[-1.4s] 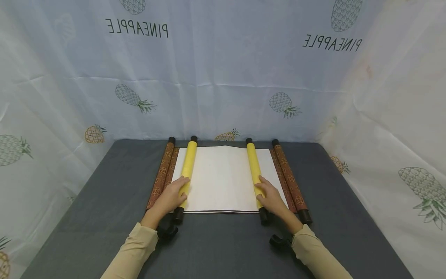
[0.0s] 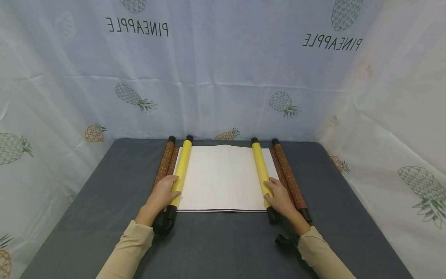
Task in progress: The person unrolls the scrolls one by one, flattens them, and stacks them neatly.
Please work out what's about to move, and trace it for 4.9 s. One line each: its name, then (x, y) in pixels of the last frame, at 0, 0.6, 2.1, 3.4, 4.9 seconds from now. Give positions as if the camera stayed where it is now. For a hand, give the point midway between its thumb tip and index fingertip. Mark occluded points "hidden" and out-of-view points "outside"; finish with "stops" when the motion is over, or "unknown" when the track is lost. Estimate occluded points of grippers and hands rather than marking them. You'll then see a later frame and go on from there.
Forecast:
left hand: (176, 187) (173, 188) (169, 188) (167, 191) (164, 190)
right hand: (267, 190) (269, 190) (277, 190) (282, 191) (290, 187)

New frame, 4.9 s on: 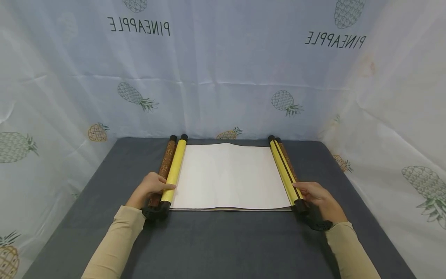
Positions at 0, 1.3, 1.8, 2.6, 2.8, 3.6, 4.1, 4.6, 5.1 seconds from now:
yellow scroll with white paper: (228, 175) (229, 175) (231, 174) (233, 174) (233, 173) (233, 167) (230, 165) (225, 166) (219, 168)
left hand: (166, 189) (166, 184) (167, 187) (161, 187) (160, 186) (158, 183) (156, 182) (148, 181) (139, 184)
right hand: (292, 187) (297, 185) (298, 185) (310, 183) (310, 184) (311, 184) (307, 183) (302, 184) (297, 186)

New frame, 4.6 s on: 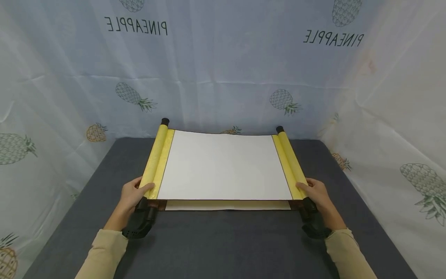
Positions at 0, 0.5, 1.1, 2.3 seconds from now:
yellow scroll with white paper: (224, 165) (218, 168) (213, 172) hidden
left hand: (147, 182) (138, 184) (132, 189) unknown
right hand: (301, 183) (296, 185) (290, 188) unknown

